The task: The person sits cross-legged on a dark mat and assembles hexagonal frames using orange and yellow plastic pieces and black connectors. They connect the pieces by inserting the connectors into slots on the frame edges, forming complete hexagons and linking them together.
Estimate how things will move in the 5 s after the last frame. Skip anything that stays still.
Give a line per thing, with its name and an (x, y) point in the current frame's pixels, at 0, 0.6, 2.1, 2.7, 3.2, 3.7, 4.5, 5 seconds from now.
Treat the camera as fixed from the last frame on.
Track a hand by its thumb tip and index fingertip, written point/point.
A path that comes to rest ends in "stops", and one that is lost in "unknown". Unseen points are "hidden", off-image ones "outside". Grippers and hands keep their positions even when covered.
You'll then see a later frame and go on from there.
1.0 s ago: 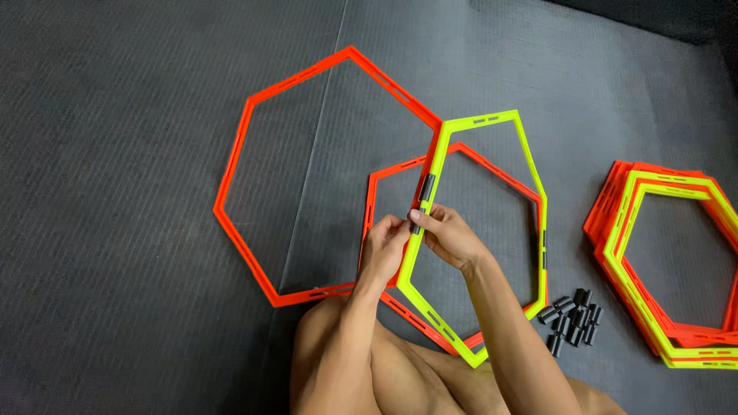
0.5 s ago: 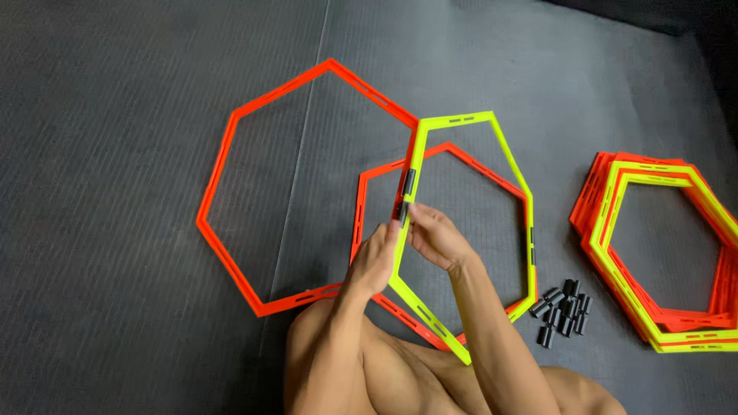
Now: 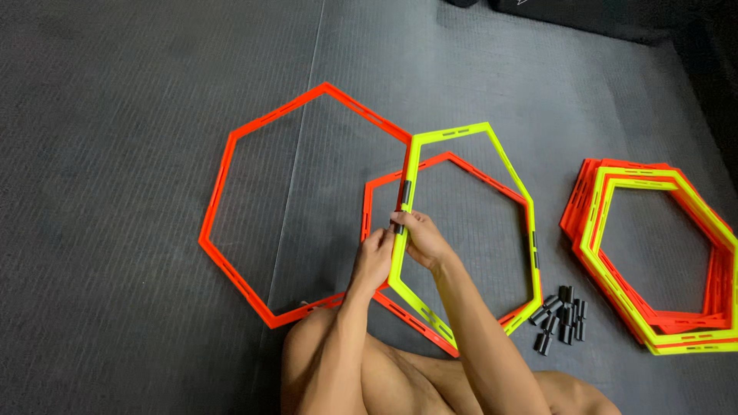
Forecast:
orange hexagonal frame: (306, 205) (301, 216) (320, 209) (337, 188) (348, 189) (287, 140) outside outside
yellow hexagonal frame: (466, 236) (473, 241) (490, 239) (510, 245) (505, 249) (517, 240) outside outside
orange hexagonal frame: (449, 251) (449, 251) (449, 251) (468, 238) (466, 241) (483, 225) (584, 333) outside
left hand: (391, 229)/(397, 246) (389, 226)/(390, 242) (410, 248)/(405, 255) (423, 292)/(411, 292) (422, 148)/(413, 148) (456, 122)/(433, 107) outside/(556, 402) outside
right hand: (391, 216)/(391, 221) (383, 216)/(384, 220) (401, 219)/(407, 237) (417, 257)/(424, 267) (415, 266)/(421, 267) (411, 259)/(418, 255) (442, 363)/(440, 322) outside

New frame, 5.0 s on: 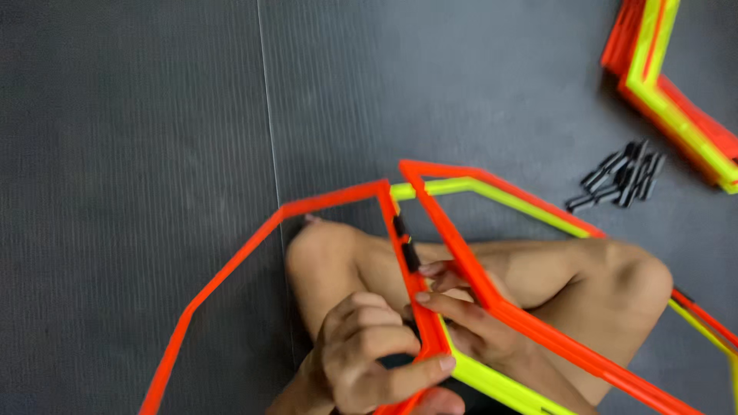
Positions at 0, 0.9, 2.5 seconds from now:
orange hexagonal frame: (283, 334) (221, 312) (263, 324)
yellow hexagonal frame: (565, 317) (516, 297) (537, 289)
orange hexagonal frame: (588, 288) (567, 280) (573, 277)
left hand: (460, 408)/(450, 363) (434, 282)/(431, 280) (426, 337)/(442, 287)
right hand: (437, 331)/(418, 299) (429, 248)/(404, 212) (423, 281)/(424, 262)

